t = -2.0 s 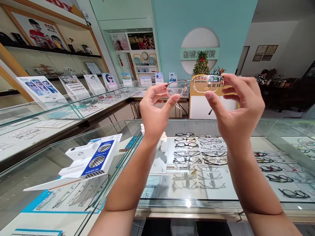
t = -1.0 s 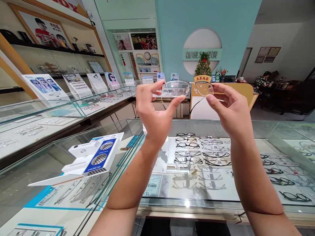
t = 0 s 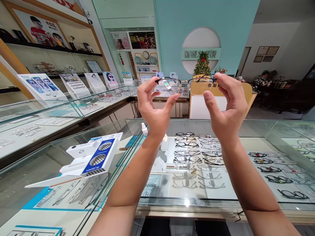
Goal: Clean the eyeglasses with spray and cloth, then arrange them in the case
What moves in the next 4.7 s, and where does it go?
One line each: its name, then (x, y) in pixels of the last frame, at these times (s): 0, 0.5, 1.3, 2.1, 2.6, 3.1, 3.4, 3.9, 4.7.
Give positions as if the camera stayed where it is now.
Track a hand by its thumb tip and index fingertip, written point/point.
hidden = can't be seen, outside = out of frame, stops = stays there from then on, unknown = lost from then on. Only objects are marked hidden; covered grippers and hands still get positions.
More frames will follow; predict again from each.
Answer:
thin metal-rimmed eyeglasses: (187, 83) (185, 88) (190, 86) (189, 89) (189, 89) (189, 90) (170, 112) (127, 194) (143, 158)
white wooden drawer: (186, 214) (186, 214) (186, 214) (186, 214) (186, 214) (186, 214) (186, 214) (186, 214) (176, 216)
left hand: (179, 96)/(157, 77) (181, 97)/(157, 80) (183, 100)/(164, 80) (184, 99)/(163, 80) (184, 99)/(163, 79) (173, 90)/(167, 81) (163, 110)/(171, 111) (148, 169)/(163, 179) (168, 210)/(168, 214)
right hand: (206, 94)/(212, 73) (213, 88)/(202, 86) (220, 88)/(215, 81) (217, 84)/(211, 84) (214, 87)/(208, 88) (212, 88)/(199, 90) (177, 125)/(174, 119) (129, 223)/(143, 203) (141, 162)/(146, 164)

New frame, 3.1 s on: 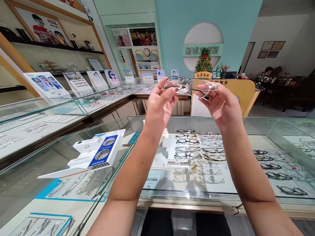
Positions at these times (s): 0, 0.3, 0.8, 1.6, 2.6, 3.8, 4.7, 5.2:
thin metal-rimmed eyeglasses: (190, 87) (171, 108) (134, 177) (145, 153) (155, 215) (162, 154) (158, 151) (159, 152)
white wooden drawer: (187, 206) (187, 206) (187, 206) (178, 207) (186, 224) (182, 233) stops
hinged glass display case door: hidden hidden (174, 211) (174, 211) (173, 226) (181, 225) stops
left hand: (174, 87)/(168, 79) (164, 106)/(171, 108) (150, 162)/(164, 172) (169, 203)/(169, 207) (167, 229)/outside unknown
right hand: (211, 84)/(199, 87) (177, 120)/(174, 114) (133, 207)/(145, 192) (143, 157)/(148, 159) (156, 231)/(165, 233) (159, 156)/(161, 159) (156, 143)/(158, 153) (157, 144)/(159, 154)

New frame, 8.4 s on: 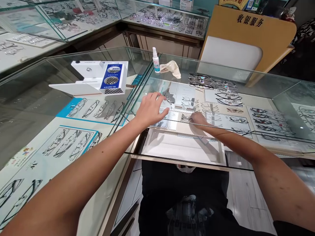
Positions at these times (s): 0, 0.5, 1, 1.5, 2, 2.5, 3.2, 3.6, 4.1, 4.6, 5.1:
bunch of dark-framed eyeglasses: (200, 83) (200, 83) (200, 83) (200, 83) (198, 81) (198, 80) (180, 143) (175, 120) (184, 98) stops
right hand: (192, 119)/(192, 122) (191, 122)/(191, 123) (190, 126)/(190, 126) (196, 101)/(197, 104) (202, 88)/(200, 85) (202, 85)/(201, 86) (188, 146)/(186, 150) (181, 122)/(179, 120) (189, 102)/(187, 100) unknown

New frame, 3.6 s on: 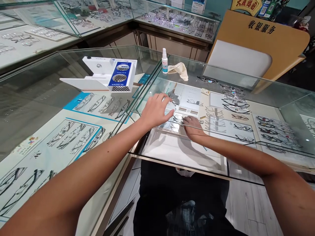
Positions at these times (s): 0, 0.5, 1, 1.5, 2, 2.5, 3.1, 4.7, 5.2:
bunch of dark-framed eyeglasses: (178, 122) (189, 101) (189, 101) (188, 101) (187, 101) (189, 102) stops
right hand: (184, 125)/(182, 122) (194, 105)/(191, 103) unknown

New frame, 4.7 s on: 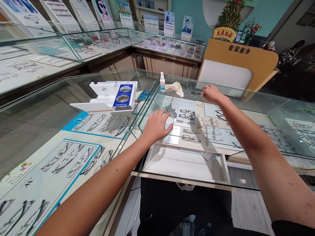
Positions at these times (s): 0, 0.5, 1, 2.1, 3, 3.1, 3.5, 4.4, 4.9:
black-framed eyeglasses: (198, 94) (199, 92) (184, 161) (185, 108) stops
right hand: (204, 94)/(202, 98) (202, 95)/(199, 98) (188, 166)/(185, 167) (182, 108)/(184, 110) (188, 126)/(187, 126) (189, 126)/(187, 126) (191, 126)/(187, 126) (187, 117)/(186, 117) (188, 117)/(186, 119)

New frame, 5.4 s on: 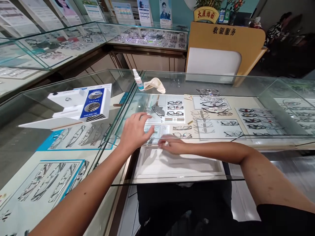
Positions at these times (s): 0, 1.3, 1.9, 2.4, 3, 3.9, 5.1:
dark half-rim eyeglasses: (217, 111) (215, 109) (232, 150) (208, 138) (208, 124) (210, 131) (236, 132)
left hand: (153, 125)/(152, 118) (213, 108)/(210, 110) (230, 151)/(226, 156) (205, 139)/(202, 141) (206, 125)/(204, 127) (209, 131)/(208, 132) (241, 129)/(222, 132)
right hand: (160, 146)/(160, 147) (265, 114)/(267, 113) stops

